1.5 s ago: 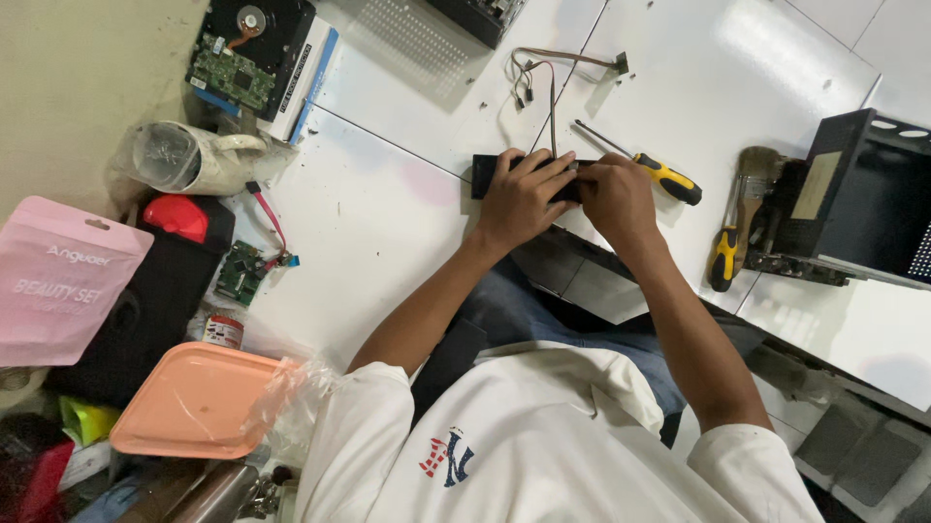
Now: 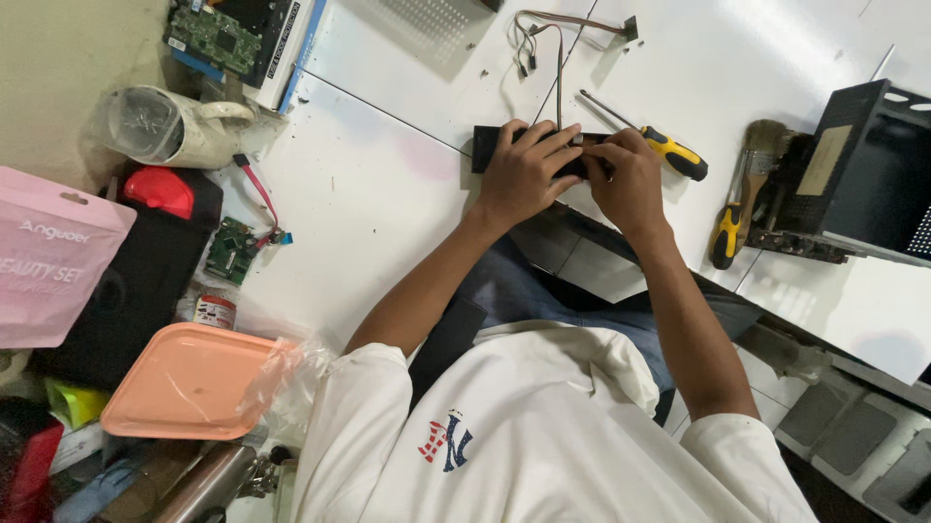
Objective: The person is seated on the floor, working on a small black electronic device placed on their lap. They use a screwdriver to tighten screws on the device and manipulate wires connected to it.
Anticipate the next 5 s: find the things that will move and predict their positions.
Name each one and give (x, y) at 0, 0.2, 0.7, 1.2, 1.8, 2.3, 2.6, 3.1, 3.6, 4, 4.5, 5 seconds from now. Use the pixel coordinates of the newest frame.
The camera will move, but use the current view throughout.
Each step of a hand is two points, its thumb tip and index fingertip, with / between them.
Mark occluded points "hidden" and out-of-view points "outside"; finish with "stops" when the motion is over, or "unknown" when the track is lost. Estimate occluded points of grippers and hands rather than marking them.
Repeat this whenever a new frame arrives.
yellow and black screwdriver: (652, 139) (652, 139) (652, 139) (652, 139) (652, 139) (652, 139) (652, 139) (644, 132) (665, 155) (675, 172) (664, 167) (662, 162)
right hand: (588, 157)/(585, 151) (586, 157)/(584, 150) (589, 153)/(609, 133) (585, 146)/(598, 131) (583, 155)/(593, 141) (581, 158)/(593, 143) (581, 158)/(590, 145) (623, 134)/(628, 121) (666, 172)/(686, 148) (695, 158)/(727, 150) (668, 153)/(704, 144) (662, 152)/(698, 143)

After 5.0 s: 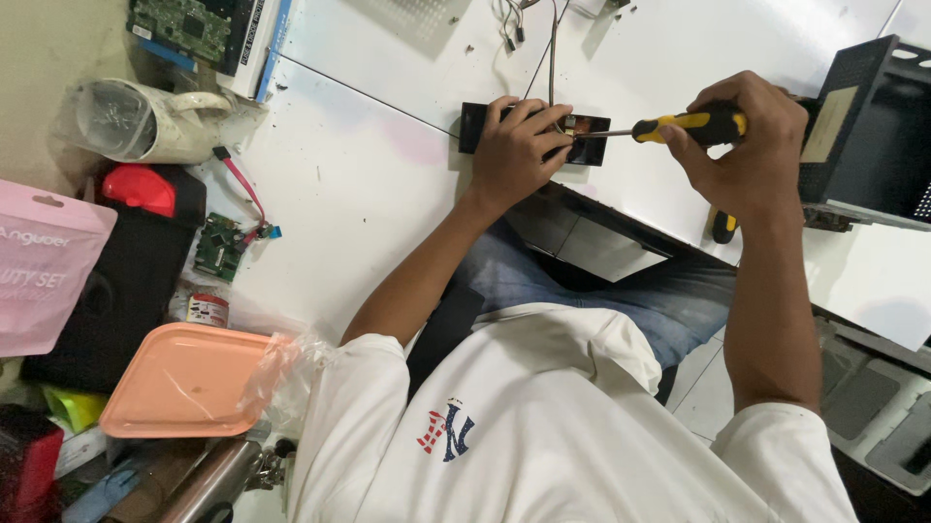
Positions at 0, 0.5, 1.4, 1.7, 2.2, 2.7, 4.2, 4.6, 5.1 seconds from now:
yellow and black screwdriver: (659, 131) (653, 132) (638, 131) (631, 126) (646, 100) (642, 116) (628, 106) (653, 106) (641, 113)
left hand: (567, 142)/(569, 141) (568, 140)/(568, 140) (561, 161)/(573, 123) (561, 157)/(573, 124) (570, 157)/(574, 122) stops
right hand: (660, 122)/(698, 110) (655, 129)/(690, 114) (643, 108)/(676, 108) (640, 92)/(669, 102) (659, 72)/(670, 60) (658, 132)/(649, 91) (620, 62)/(657, 51) (650, 89)/(654, 51) (640, 121)/(639, 63)

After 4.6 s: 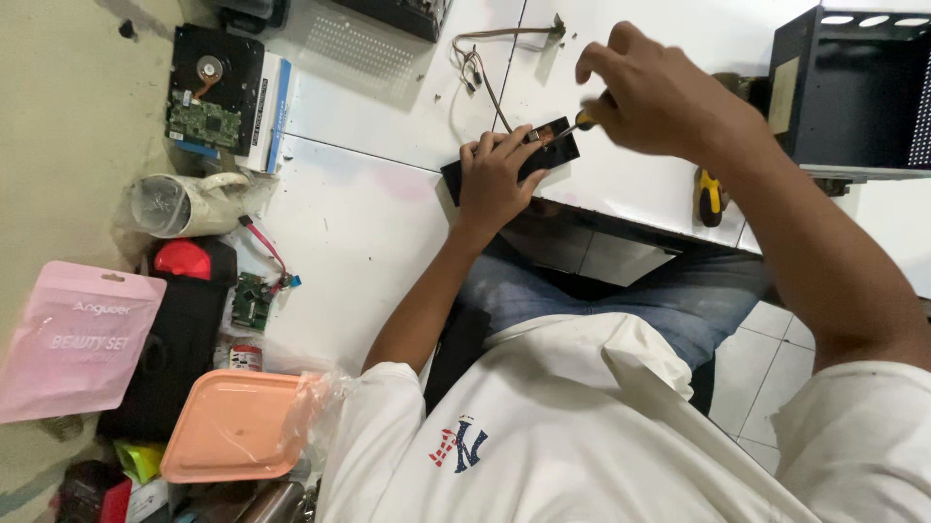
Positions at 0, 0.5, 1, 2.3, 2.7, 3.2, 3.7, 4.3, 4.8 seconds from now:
black rectangular plastic panel: (511, 161) (510, 162) (510, 160) (510, 161) (509, 166) (508, 165) (467, 144) (505, 160) (520, 161)
yellow and black screwdriver: (588, 118) (578, 126) (576, 125) (577, 125) (585, 129) (595, 133) (571, 136) (655, 125) (634, 124)
left hand: (544, 173)/(541, 143) (544, 174)/(542, 142) (543, 173)/(540, 144) (543, 173)/(540, 145) (543, 175)/(533, 134) (545, 175)/(535, 125) (498, 149)/(466, 112) (532, 178)/(528, 140) (552, 178)/(551, 155)
right hand: (584, 105)/(582, 73) (582, 133)/(571, 85) (574, 122)/(581, 107) (570, 107)/(619, 113) (559, 154)/(536, 114) (585, 125)/(619, 93) (579, 141)/(615, 135) (673, 134)/(685, 121) (637, 151)/(655, 130)

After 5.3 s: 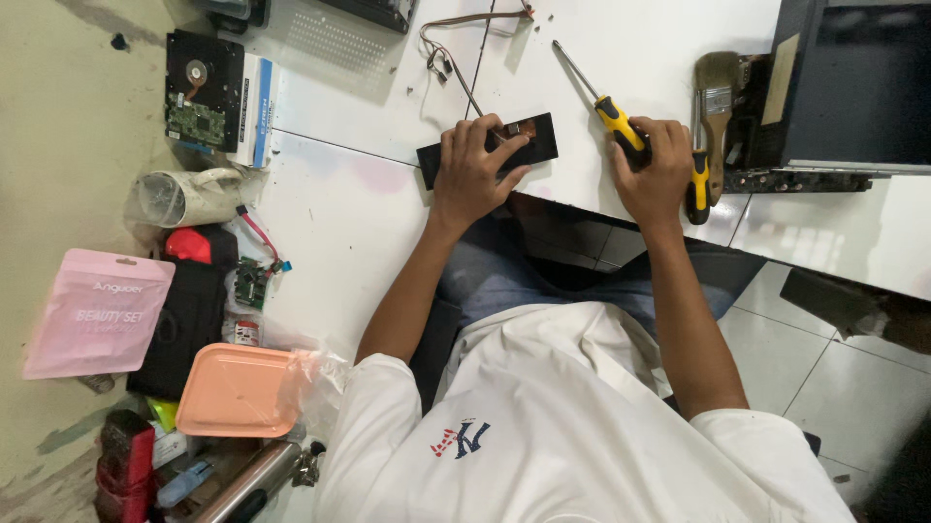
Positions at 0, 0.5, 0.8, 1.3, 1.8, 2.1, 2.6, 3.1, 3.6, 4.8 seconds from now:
small green circuit board with wires: (527, 10) (527, 10) (527, 10) (527, 10) outside outside (513, 10) (506, 139) (494, 152) (494, 145)
left hand: (530, 167)/(523, 141) (528, 171)/(524, 142) (528, 169)/(523, 142) (510, 85)/(506, 55) outside (514, 5)/outside (502, 38)/(496, 13) (507, 150)/(509, 160) (493, 173)/(479, 121) (493, 158)/(490, 124)
right hand: (616, 144)/(631, 121) (620, 143)/(636, 119) (621, 142)/(637, 118) (623, 139)/(635, 124) (623, 138)/(639, 121) (620, 140)/(634, 124) (619, 143)/(640, 122) (515, 135)/(511, 120) (498, 137)/(489, 135) (492, 128)/(498, 123)

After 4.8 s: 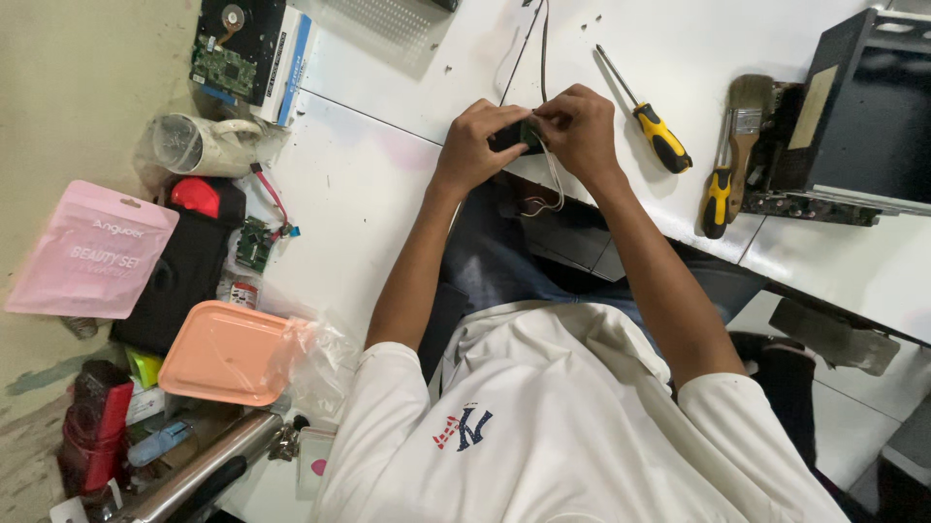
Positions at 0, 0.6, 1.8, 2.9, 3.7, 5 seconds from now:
left hand: (525, 147)/(529, 111) (530, 144)/(531, 118) (517, 119)/(522, 110) (537, 141)/(532, 138) (533, 143)/(531, 121) (524, 142)/(526, 134)
right hand: (528, 116)/(535, 112) (556, 99)/(562, 98) (564, 103)/(567, 102) stops

